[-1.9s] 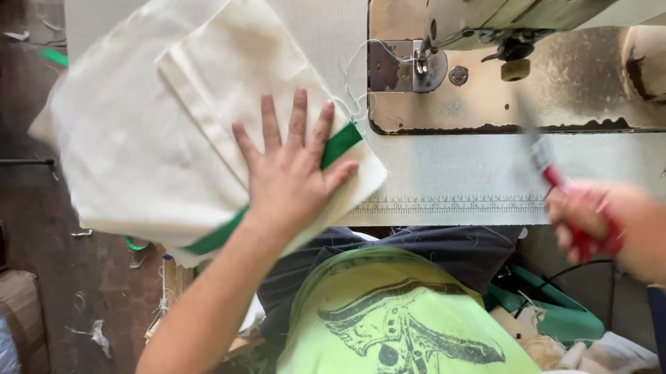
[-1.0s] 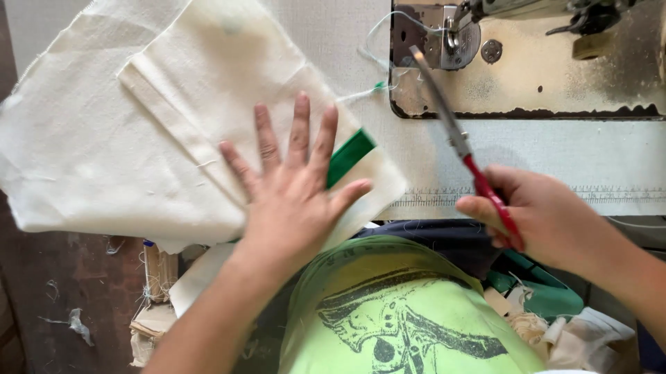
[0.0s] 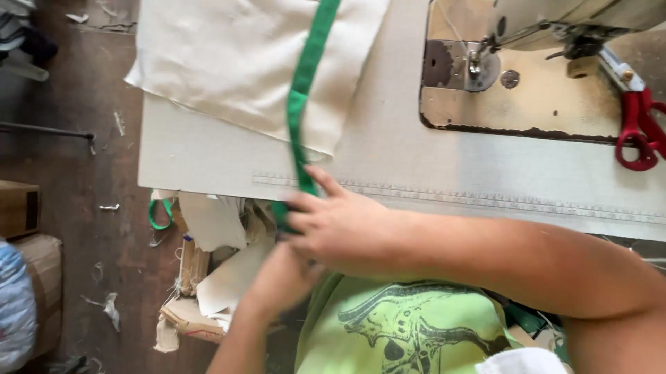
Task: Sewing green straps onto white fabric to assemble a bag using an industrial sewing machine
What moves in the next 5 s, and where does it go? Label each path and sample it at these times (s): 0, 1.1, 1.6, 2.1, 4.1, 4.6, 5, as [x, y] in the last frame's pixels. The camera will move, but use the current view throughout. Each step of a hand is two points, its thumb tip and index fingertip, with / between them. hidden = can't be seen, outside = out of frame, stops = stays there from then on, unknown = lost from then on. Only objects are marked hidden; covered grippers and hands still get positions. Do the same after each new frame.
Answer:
white fabric bag panel with pocket: [260, 57] [308, 94] [300, 109] [301, 106] [288, 100] [289, 111] [286, 120]
green fabric strap: [298, 119] [393, 167] [379, 115] [381, 109] [405, 154] [400, 153] [388, 137]
thin marking pen: hidden hidden hidden hidden outside [609, 186] [416, 111]
left hand: [311, 264]/[317, 245] [205, 12]/[202, 20] outside outside [405, 162]/[381, 75] [401, 167]/[379, 72] [397, 162]/[375, 68]
right hand: [326, 249]/[285, 241] [421, 187]/[411, 160] [387, 113]/[383, 109] [390, 120]/[380, 112] outside [598, 169]/[595, 166] [398, 124]/[403, 119]

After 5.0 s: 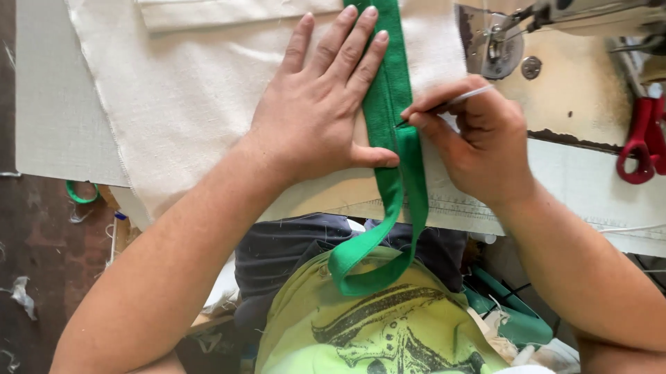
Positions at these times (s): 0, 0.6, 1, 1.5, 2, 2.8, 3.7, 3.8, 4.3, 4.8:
white fabric bag panel with pocket: [255, 88] [263, 98] [266, 100] [270, 98] [347, 96] [313, 118] [503, 171] [503, 169] [512, 167] [512, 166]
green fabric strap: [393, 130] [391, 134] [392, 136] [401, 139] [428, 135] [301, 204] [427, 225] [427, 221] [427, 198] [392, 210]
thin marking pen: [445, 105] [436, 121] [436, 127] [581, 98] outside hidden outside hidden hidden hidden
left hand: [401, 163]/[386, 32] [403, 160]/[387, 33] [404, 159]/[389, 33] [415, 173]/[394, 42] [446, 110]/[411, 8] [307, 155]/[274, 72] [463, 170]/[484, 125] [458, 165]/[475, 120] [436, 153]/[451, 105] [463, 147]/[435, 128]
right hand: [412, 116]/[421, 111] [395, 119]/[400, 122] [399, 119]/[401, 124] [510, 125]/[541, 103] outside [359, 74]/[361, 13] [510, 54]/[510, 65] [506, 57]/[507, 67] [537, 80]/[552, 76] [512, 45]/[509, 48]

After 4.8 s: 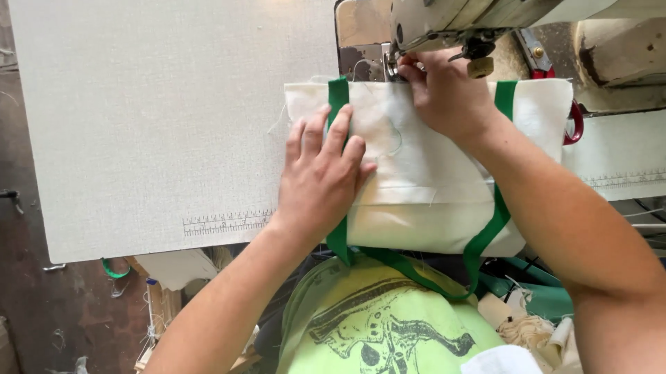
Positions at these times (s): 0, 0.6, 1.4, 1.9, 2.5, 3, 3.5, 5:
green fabric strap: [338, 226] [332, 209] [314, 231] [312, 228] [313, 218] [315, 208] [315, 208] [398, 204]
left hand: [377, 161]/[353, 152] [380, 118]/[389, 73] [357, 120]/[344, 86] [365, 137]/[335, 90] [348, 124]/[336, 91] [315, 99]/[338, 71] unknown
right hand: [405, 66]/[405, 67] [445, 65]/[458, 79] [397, 81]/[403, 79] [458, 65]/[466, 67] [396, 80]/[402, 84] [377, 140]/[383, 139] [392, 139]/[389, 129] [387, 145]/[408, 130]

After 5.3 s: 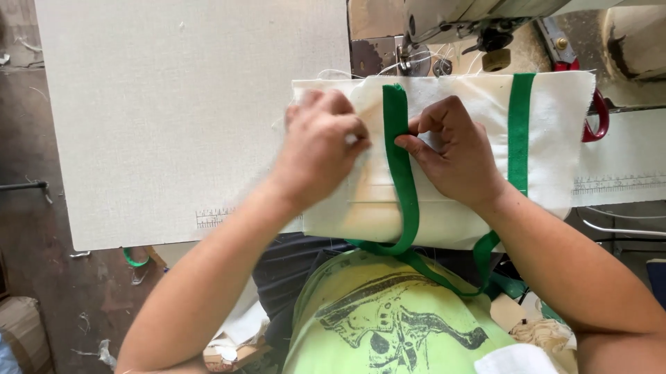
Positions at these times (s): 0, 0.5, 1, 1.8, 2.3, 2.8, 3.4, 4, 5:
white fabric bag panel with pocket: [439, 161] [445, 160] [438, 161] [429, 157] [430, 156] [482, 145] [487, 137] [486, 140] [484, 143]
green fabric strap: [408, 203] [418, 204] [381, 202] [363, 196] [356, 197] [399, 185] [401, 176] [398, 181] [398, 181]
left hand: [350, 137]/[353, 134] [356, 118]/[373, 79] [369, 152]/[358, 102] [352, 157]/[344, 117] [352, 152]/[346, 107] [405, 142]/[395, 98] [409, 130]/[394, 78] [403, 133]/[415, 62] [405, 136]/[394, 81]
right hand: [405, 138]/[425, 129] [404, 138]/[425, 136] [400, 141]/[399, 129] [363, 134]/[354, 122] [366, 144]/[353, 122] [412, 147]/[408, 107] [414, 133]/[408, 93] [417, 91]/[423, 89] outside

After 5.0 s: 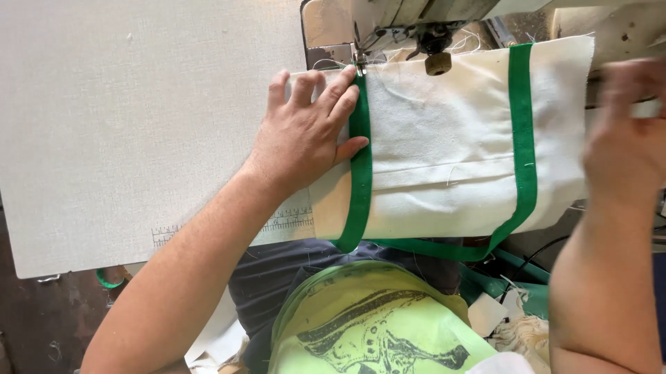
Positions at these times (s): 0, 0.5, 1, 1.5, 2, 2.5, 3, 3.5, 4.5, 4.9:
white fabric bag panel with pocket: [442, 148] [442, 145] [446, 147] [437, 158] [436, 154] [440, 135] [439, 119] [438, 131] [434, 106] [440, 117]
green fabric strap: [361, 189] [360, 186] [368, 185] [375, 198] [367, 189] [364, 170] [367, 150] [364, 153] [364, 130] [366, 145]
left hand: [365, 143]/[351, 89] [368, 136]/[350, 81] [383, 211]/[344, 186] [336, 209]/[337, 192] [370, 177]/[357, 118] [369, 170]/[355, 109] [370, 155]/[360, 94] [364, 154]/[354, 108] [362, 126]/[348, 70] [369, 152]/[359, 94]
right hand: [621, 67]/[617, 68] [628, 91]/[637, 78] [484, 153]/[480, 132] [392, 220]/[374, 204] [380, 227]/[364, 212] [379, 225]/[369, 186] [375, 205]/[367, 158] [383, 199]/[363, 181] [379, 171]/[361, 138] [382, 196]/[363, 170]

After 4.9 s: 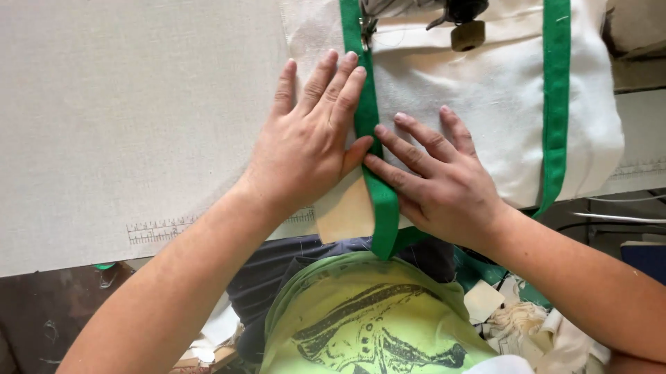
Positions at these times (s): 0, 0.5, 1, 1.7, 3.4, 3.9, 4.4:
white fabric bag panel with pocket: [458, 99] [449, 77] [450, 85] [453, 75] [474, 36] outside [276, 29]
green fabric strap: [369, 130] [365, 127] [367, 138] [367, 136] [357, 85] [401, 64] [391, 57]
left hand: [373, 138]/[363, 69] [369, 121]/[356, 47] [367, 151]/[357, 86] [379, 163]/[358, 93] [362, 57]/outside [265, 49]/outside [323, 46]/outside
right hand: [386, 188]/[365, 158] [380, 184]/[361, 138] [382, 188]/[368, 166] [395, 226]/[384, 196] [541, 250]/[531, 217] [483, 105]/[488, 91] [419, 44]/[472, 64]

